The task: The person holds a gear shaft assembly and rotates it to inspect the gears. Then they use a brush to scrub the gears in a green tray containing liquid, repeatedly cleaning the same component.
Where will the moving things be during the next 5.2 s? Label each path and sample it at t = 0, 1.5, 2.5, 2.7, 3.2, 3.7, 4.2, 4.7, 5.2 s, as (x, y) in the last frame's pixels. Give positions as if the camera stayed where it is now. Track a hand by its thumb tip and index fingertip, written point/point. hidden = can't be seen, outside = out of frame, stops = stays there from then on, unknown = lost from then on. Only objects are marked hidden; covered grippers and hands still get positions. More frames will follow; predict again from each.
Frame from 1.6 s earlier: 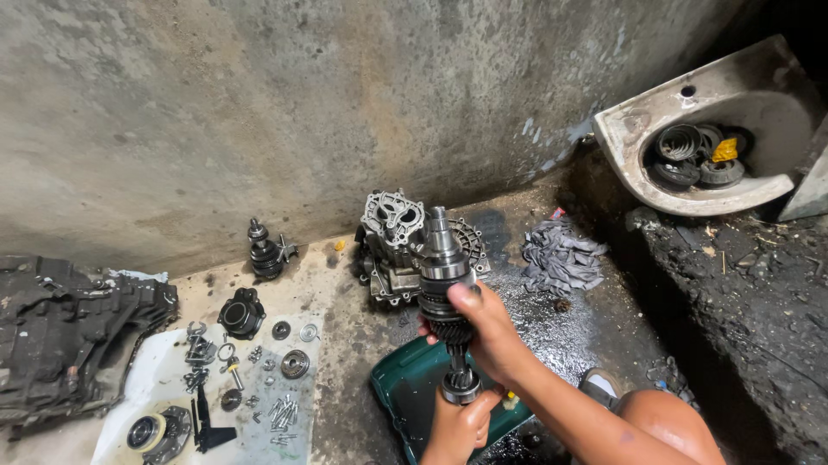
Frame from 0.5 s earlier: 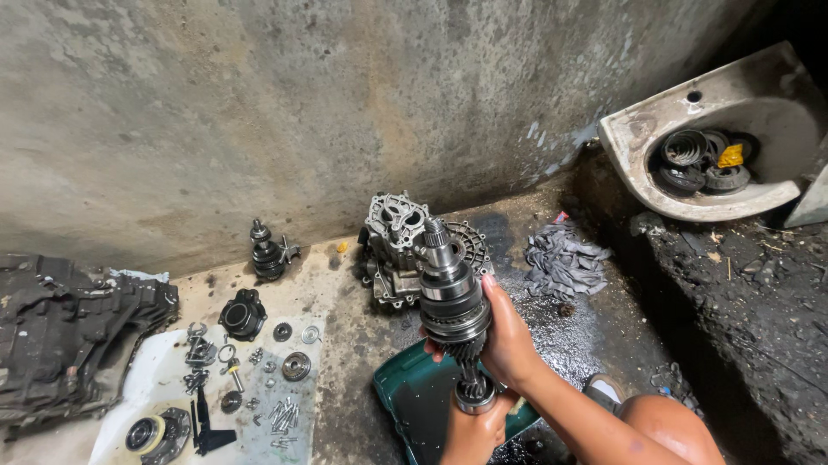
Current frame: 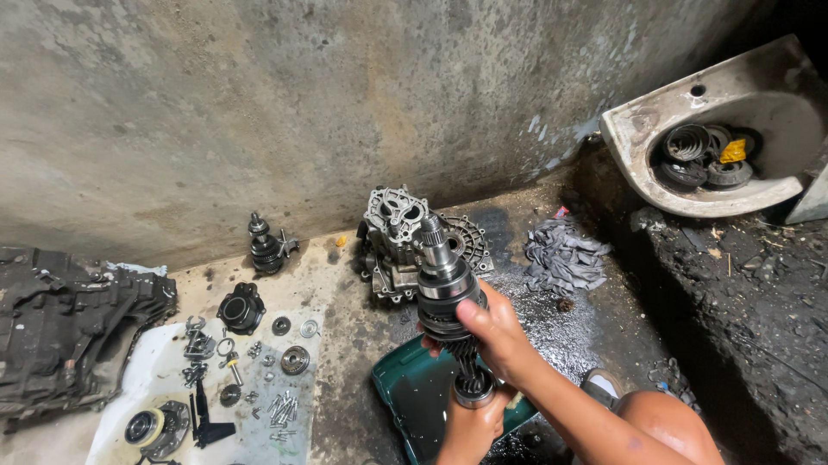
steel gear shaft assembly: (452, 305) (462, 289) (471, 311) (495, 307) (514, 314) (465, 295) (466, 299) (444, 292) (474, 303)
left hand: (511, 388)/(501, 397) (508, 390)/(501, 394) (507, 344)/(487, 314) (509, 336)/(491, 321) (541, 365)/(521, 329) (502, 338)/(487, 319) (500, 337)/(484, 313) (487, 327)/(476, 310) (510, 345)/(496, 324)
right hand: (466, 298)/(432, 291) (456, 308)/(445, 276) (473, 357)/(452, 280) (476, 339)/(474, 269) (498, 331)/(484, 291) (543, 269)/(524, 270) (537, 291)/(494, 268) (512, 312)/(486, 281) (551, 272)/(472, 274)

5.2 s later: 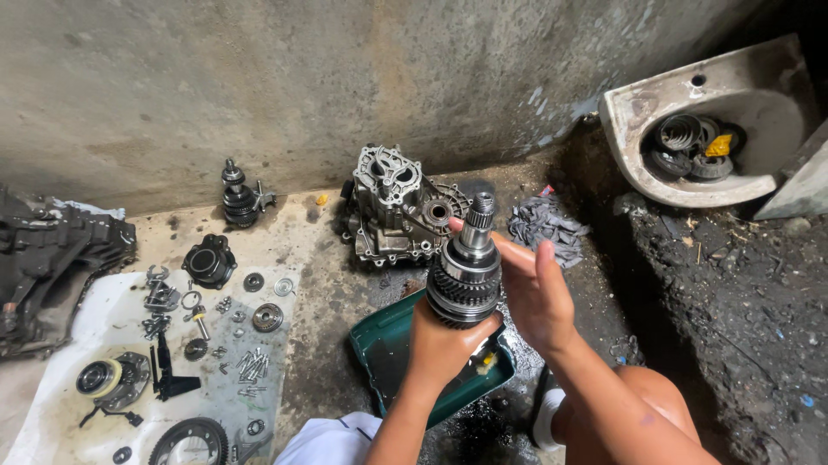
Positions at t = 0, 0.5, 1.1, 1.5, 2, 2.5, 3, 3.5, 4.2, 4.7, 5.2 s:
steel gear shaft assembly: (466, 271) (452, 266) (440, 267) (493, 305) (449, 320) (425, 363) (425, 367) (425, 370) (417, 375) (410, 380) (413, 382)
yellow-handled brush: (486, 363) (486, 363) (486, 363) (486, 363) (486, 363) (486, 363) (486, 363) (487, 365) (488, 366) (462, 366) (464, 370)
left hand: (499, 314)/(486, 293) (489, 307)/(472, 282) (480, 307)/(463, 285) (513, 338)/(486, 306) (432, 370)/(407, 328) (400, 384)/(395, 369) (428, 391)/(420, 361) (417, 372)/(409, 366) (414, 381)/(402, 376) (393, 389)/(394, 378) (407, 393)/(399, 382)
right hand: (552, 246)/(469, 242) (560, 246)/(495, 250) (548, 227)/(512, 233) (486, 269)/(491, 269) (433, 268)/(448, 299) (408, 325)/(421, 345) (406, 367)/(403, 349) (445, 375)/(451, 325) (485, 377)/(482, 372) (450, 365)/(457, 357) (452, 356)/(462, 353)

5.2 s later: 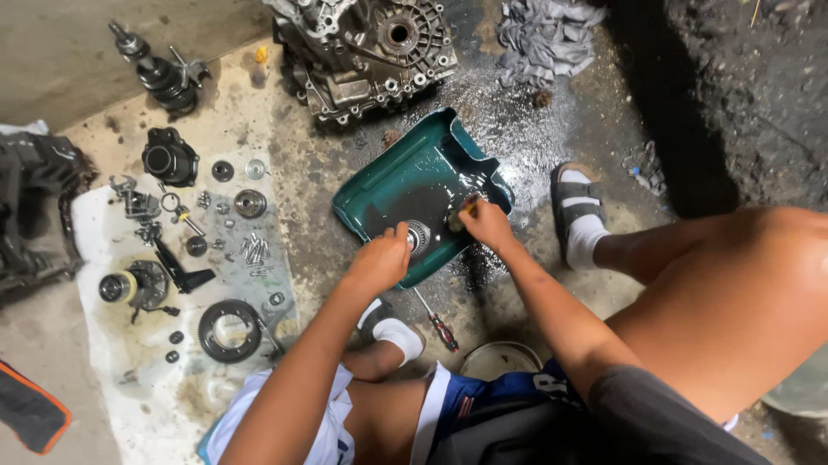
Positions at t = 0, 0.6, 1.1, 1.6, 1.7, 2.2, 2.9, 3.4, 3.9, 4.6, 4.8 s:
steel gear shaft assembly: (414, 236) (433, 226) (434, 228) (441, 229) (444, 225) (430, 222) (427, 226) (435, 227) (443, 228) (419, 230) (413, 232)
yellow-handled brush: (461, 216) (461, 232) (474, 213) (474, 198) (465, 205) (473, 212) (471, 217) (482, 209) (469, 211) (460, 226) (458, 223)
left hand: (410, 247)/(401, 238) (421, 235)/(422, 220) (425, 240)/(425, 224) (431, 245)/(433, 226) (433, 242)/(433, 222) (423, 240)/(422, 220) (417, 239)/(417, 217) (450, 236)/(449, 210) (433, 245)/(435, 226) (418, 239)/(408, 227) (403, 239)/(398, 225)
right hand: (450, 204)/(461, 198) (444, 221)/(446, 207) (459, 214)/(456, 203) (454, 185)/(466, 181) (450, 206)/(447, 193) (458, 202)/(455, 194) (461, 201)/(457, 197) (468, 201)/(468, 187) (451, 201)/(461, 193) (448, 230)/(446, 210) (445, 229)/(445, 213)

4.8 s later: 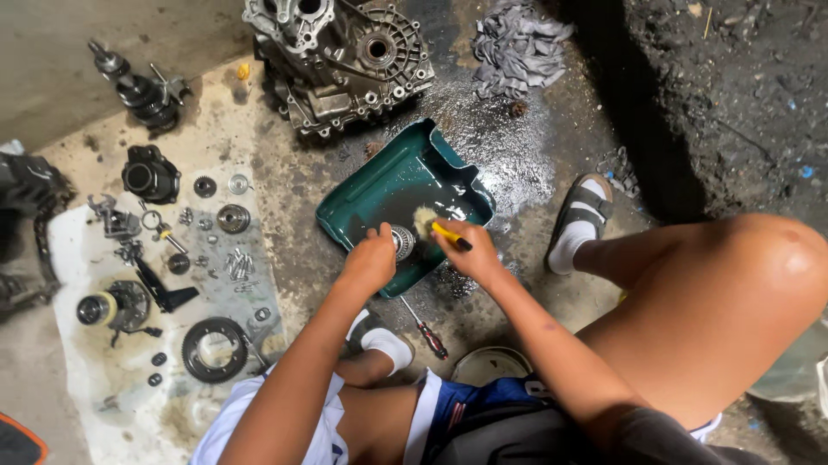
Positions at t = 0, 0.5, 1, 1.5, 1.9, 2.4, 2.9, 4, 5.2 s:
yellow-handled brush: (442, 230) (428, 249) (432, 217) (446, 217) (431, 236) (441, 232) (431, 227) (429, 236) (422, 238)
right hand: (430, 237)/(430, 222) (421, 249)/(418, 233) (429, 220)/(413, 194) (431, 220)/(431, 205) (422, 237)/(421, 224) (428, 230)/(429, 216) (424, 224)/(411, 208) (420, 226)/(418, 215) (414, 236)/(410, 221)

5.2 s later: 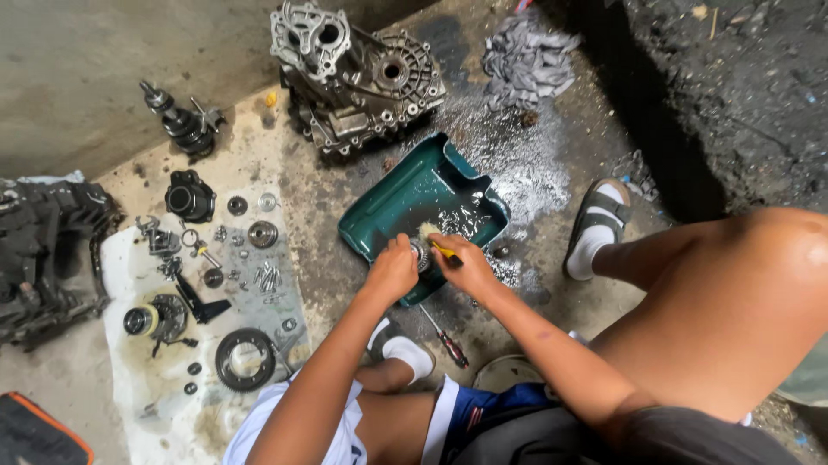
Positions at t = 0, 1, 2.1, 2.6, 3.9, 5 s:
steel gear shaft assembly: (418, 254) (428, 258) (466, 235) (458, 235) (447, 240) (452, 250)
yellow-handled brush: (440, 247) (452, 231) (483, 234) (481, 226) (482, 233) (459, 245)
left hand: (415, 252)/(403, 244) (427, 256)/(414, 253) (453, 254)/(451, 229) (454, 246)/(447, 232) (433, 248)/(429, 228) (444, 263)/(445, 259)
right hand: (431, 245)/(428, 231) (445, 235)/(431, 215) (462, 234)/(461, 220) (459, 218)/(459, 208) (463, 231)/(461, 219) (458, 245)/(455, 238)

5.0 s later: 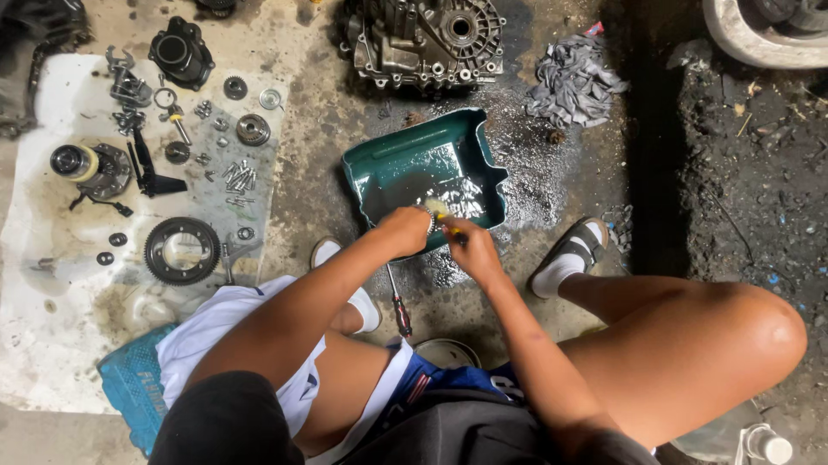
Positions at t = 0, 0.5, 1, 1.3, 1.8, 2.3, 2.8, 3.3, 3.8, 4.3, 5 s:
steel gear shaft assembly: (430, 223) (422, 220) (423, 220) (422, 223) (422, 219) (420, 219) (421, 221) (426, 223) (416, 226) (407, 227) (409, 218)
yellow-handled brush: (445, 221) (459, 226) (457, 207) (451, 218) (456, 230) (455, 220) (444, 222) (465, 215) (448, 221) (466, 216) (454, 216)
left hand: (418, 232)/(419, 229) (415, 231)/(418, 224) (420, 224)/(414, 215) (409, 227)/(412, 201) (409, 222)/(412, 206) (405, 226)/(409, 211) (405, 230)/(410, 214) (420, 224)/(410, 213) (414, 227)/(401, 219) (403, 228)/(394, 218) (403, 225)/(401, 211)
right hand: (444, 220)/(444, 212) (448, 217)/(451, 217) (448, 204)/(450, 196) (438, 215)/(433, 206) (448, 225)/(449, 214) (448, 218)/(445, 210) (443, 224)/(442, 214) (453, 208)/(453, 201) (437, 219)/(437, 203) (453, 212)/(457, 198) (441, 208)/(443, 197)

